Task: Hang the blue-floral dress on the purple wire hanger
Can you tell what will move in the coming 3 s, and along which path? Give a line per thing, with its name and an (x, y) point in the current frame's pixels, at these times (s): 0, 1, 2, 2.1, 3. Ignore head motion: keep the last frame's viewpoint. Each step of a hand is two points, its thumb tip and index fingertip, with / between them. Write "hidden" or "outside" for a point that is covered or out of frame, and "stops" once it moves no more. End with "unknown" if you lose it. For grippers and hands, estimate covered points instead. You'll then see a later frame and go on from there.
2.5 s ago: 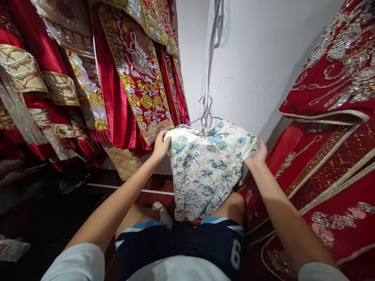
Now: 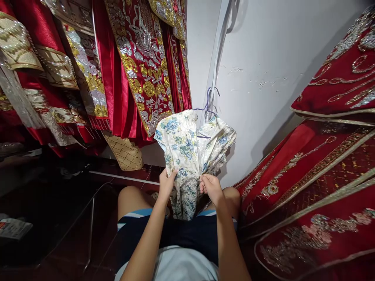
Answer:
blue-floral dress: (190, 156) (200, 153) (195, 153) (197, 154) (194, 196)
left hand: (180, 171)/(177, 168) (199, 187)/(201, 188) unknown
right hand: (199, 175)/(200, 181) (210, 121)/(208, 125) (199, 155)/(200, 158) (199, 159)/(199, 162) (199, 178)/(195, 173)

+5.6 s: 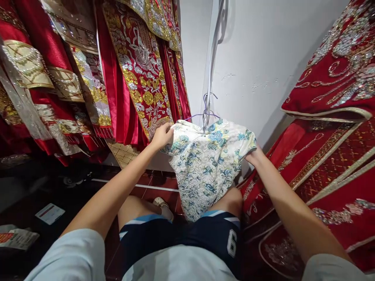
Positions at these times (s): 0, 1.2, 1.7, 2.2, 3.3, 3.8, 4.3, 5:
blue-floral dress: (206, 162) (168, 184) (197, 158) (196, 161) (204, 156) (203, 162) (195, 154) (199, 188)
purple wire hanger: (206, 116) (180, 135) (209, 113) (210, 117) stops
right hand: (249, 131)/(241, 137) (227, 146)/(221, 149) (246, 128)/(243, 132) (220, 168)/(217, 172) (209, 123)/(208, 126) (211, 125)/(209, 132) (203, 154)/(202, 160) (215, 169)/(209, 172)

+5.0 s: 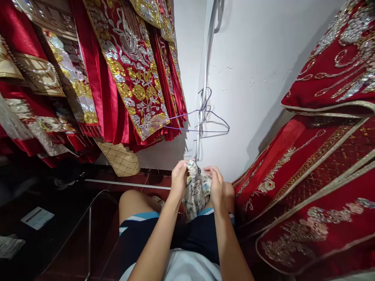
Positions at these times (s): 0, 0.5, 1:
blue-floral dress: (195, 190) (199, 191) (194, 170)
left hand: (188, 164)/(191, 165) (192, 196)/(188, 198) (171, 158)/(164, 161)
right hand: (211, 169)/(206, 172) (205, 167)/(207, 163) (206, 137)/(205, 136)

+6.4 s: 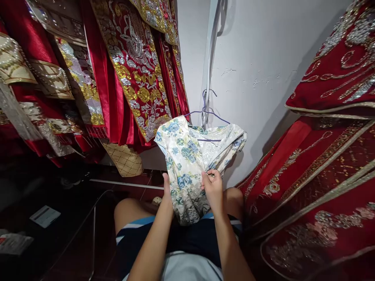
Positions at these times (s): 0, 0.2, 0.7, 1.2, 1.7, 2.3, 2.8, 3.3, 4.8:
blue-floral dress: (193, 164) (195, 163) (199, 160) (205, 157) (200, 159) (198, 160) (204, 162) (196, 198) (200, 169)
left hand: (187, 176)/(193, 170) (193, 186)/(190, 172) (201, 182)/(202, 180) (208, 184)/(209, 189) (201, 169)/(201, 172) (181, 98)/(181, 104) (175, 158)/(176, 162) (205, 156)/(205, 160) (185, 132)/(180, 135)
right hand: (203, 171)/(207, 175) (202, 172)/(205, 182) (201, 178)/(200, 185) (212, 123)/(211, 125) (209, 121)/(207, 126) (207, 143)/(207, 149) (218, 167)/(218, 175) (196, 172)/(196, 175) (213, 140)/(215, 147)

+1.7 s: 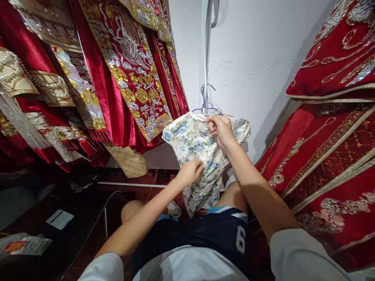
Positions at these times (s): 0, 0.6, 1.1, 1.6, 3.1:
blue-floral dress: (202, 155) (200, 156) (206, 158) (201, 193) (202, 165)
left hand: (203, 164)/(203, 167) (178, 95)/(179, 101) (177, 155)/(178, 159) (206, 152)/(207, 156) (186, 129)/(180, 132)
right hand: (208, 117)/(207, 122) (208, 138)/(208, 145) (220, 162)/(221, 170) (199, 168)/(199, 171) (213, 135)/(216, 142)

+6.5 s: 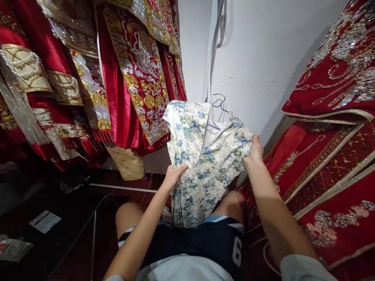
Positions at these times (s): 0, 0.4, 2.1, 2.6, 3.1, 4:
blue-floral dress: (202, 162) (204, 166) (200, 150) (203, 156) (197, 155) (199, 195)
purple wire hanger: (219, 114) (212, 125) stops
left hand: (188, 165)/(184, 161) (193, 175)/(189, 171) (207, 189)/(209, 189) (211, 129)/(209, 131) (157, 113)/(160, 117) (206, 156)/(206, 163)

